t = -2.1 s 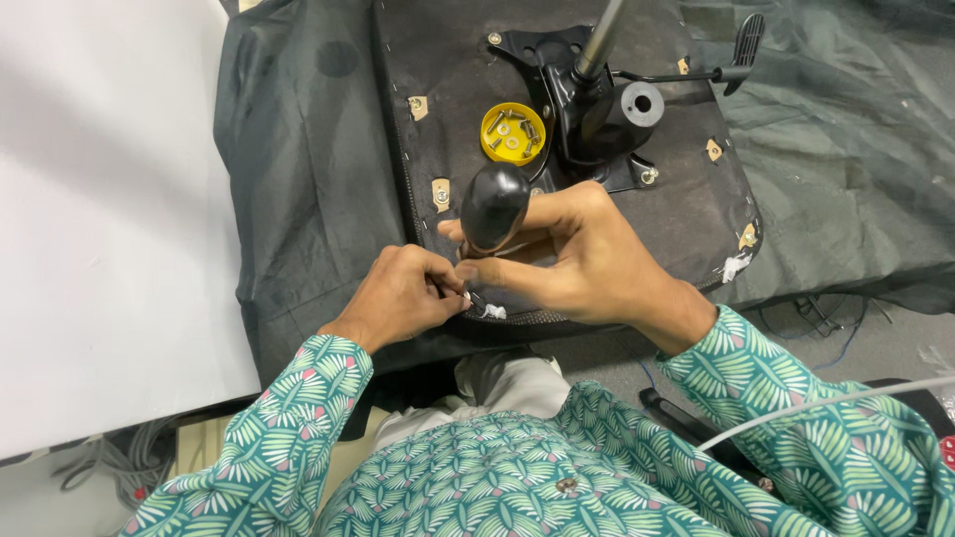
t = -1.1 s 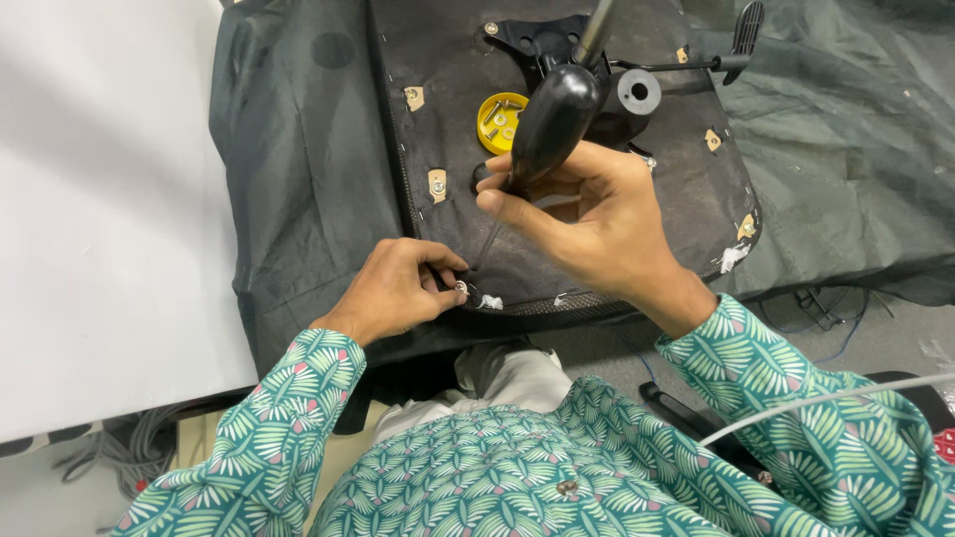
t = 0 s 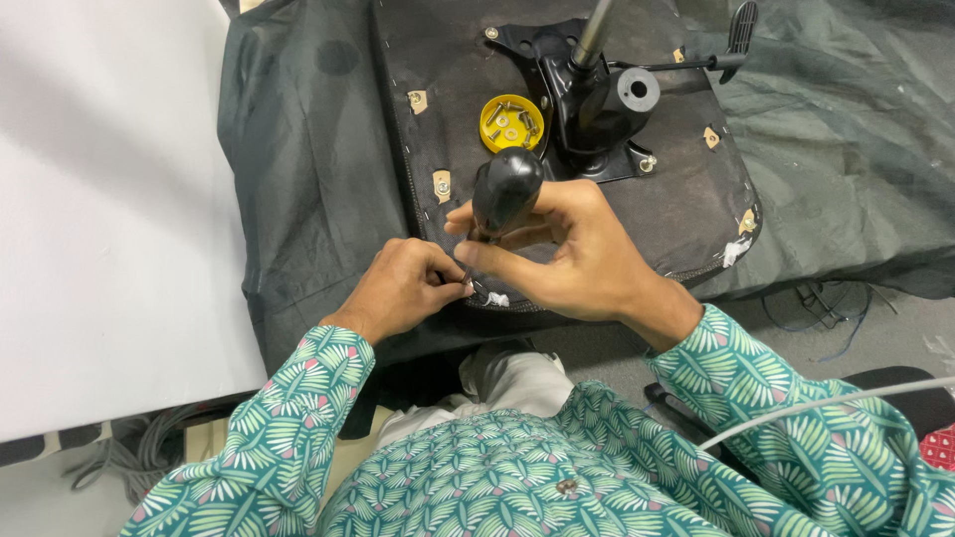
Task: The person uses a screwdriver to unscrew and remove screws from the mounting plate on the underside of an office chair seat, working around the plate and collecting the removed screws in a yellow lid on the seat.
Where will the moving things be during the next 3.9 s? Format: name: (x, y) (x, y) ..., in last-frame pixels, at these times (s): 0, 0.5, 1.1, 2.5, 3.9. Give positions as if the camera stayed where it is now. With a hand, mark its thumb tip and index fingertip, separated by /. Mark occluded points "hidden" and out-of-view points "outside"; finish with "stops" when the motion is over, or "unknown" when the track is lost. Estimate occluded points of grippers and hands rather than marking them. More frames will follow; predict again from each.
long black-handled screwdriver: (497, 209) (488, 200) (633, 146) (794, 46) (637, 97)
small silver screw with washer: (469, 283) (472, 283) hidden (439, 302) (439, 302)
left hand: (466, 289)/(462, 280) (466, 291)/(464, 281) (512, 273)/(508, 255) (650, 174)/(641, 163) (563, 171)/(562, 158)
right hand: (475, 260)/(462, 225) (470, 245)/(466, 217) (583, 177)/(588, 146) (750, 62)/(772, 56) (607, 114)/(611, 144)

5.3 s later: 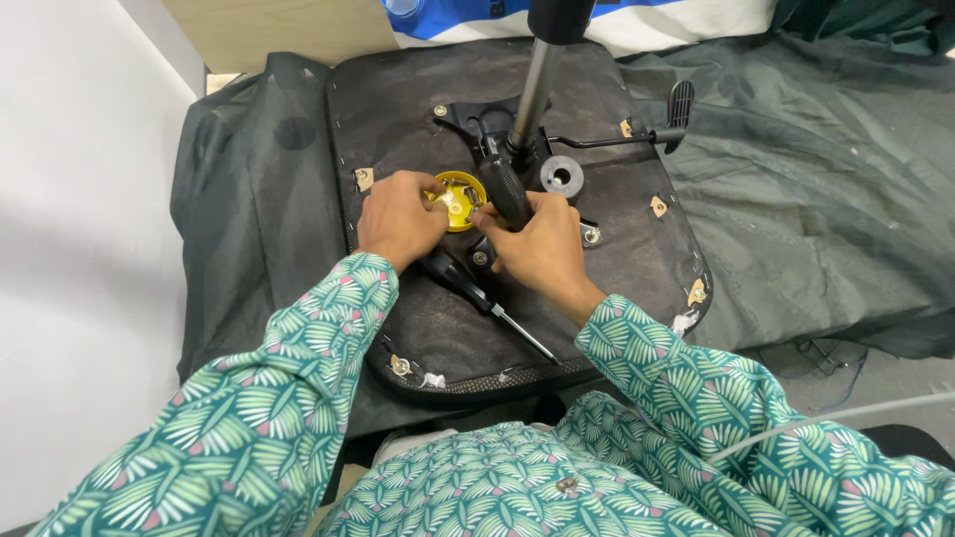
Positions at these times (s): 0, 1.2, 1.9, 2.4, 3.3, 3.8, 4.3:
long black-handled screwdriver: (515, 212) (516, 224) (589, 222) (697, 200) (711, 190) (713, 186) (706, 189)
small silver screw with washer: hidden hidden (525, 231) (636, 211) (664, 203) stops
left hand: (441, 201)/(442, 187) (442, 212)/(424, 198) (508, 213)/(496, 212) (629, 217)/(617, 211) (656, 206)/(654, 204) (658, 208)/(659, 200) (678, 209)/(667, 199)
right hand: (473, 218)/(486, 219) (472, 230)/(477, 228) (543, 246)/(540, 235) (660, 215)/(646, 207) (686, 203)/(676, 202) (681, 201)/(678, 198) (678, 205)/(675, 206)

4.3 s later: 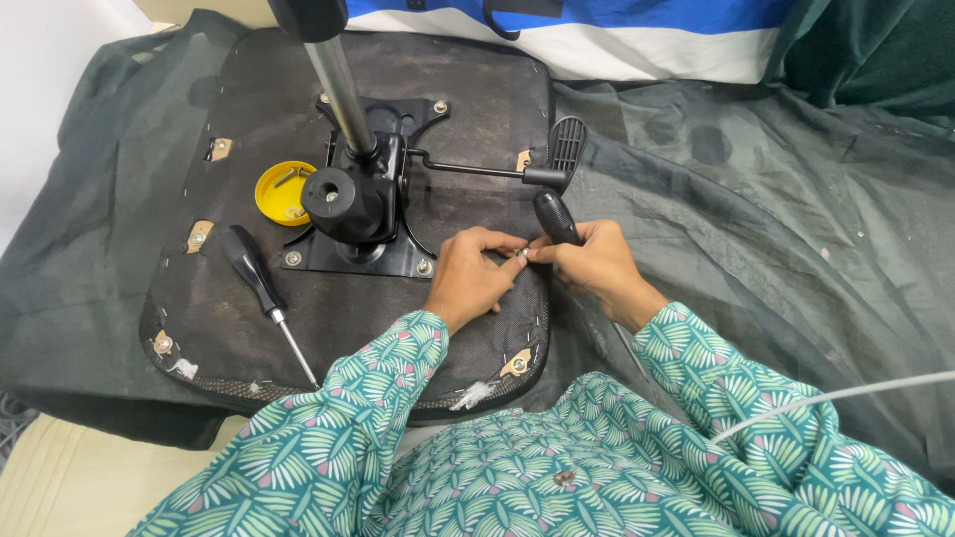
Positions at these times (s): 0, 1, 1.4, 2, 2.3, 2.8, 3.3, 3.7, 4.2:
long black-handled screwdriver: (569, 242) (618, 144) (614, 129) (570, 116) (603, 113) (589, 133) (575, 129) (591, 123) (585, 148)
right hand: (535, 254)/(535, 254) (602, 121)/(597, 128) (603, 107)/(599, 118) (547, 140)/(554, 79) (566, 122)/(606, 99) (547, 140)/(611, 117) (539, 145)/(536, 127) (548, 142)/(558, 128) (515, 174)/(555, 159)

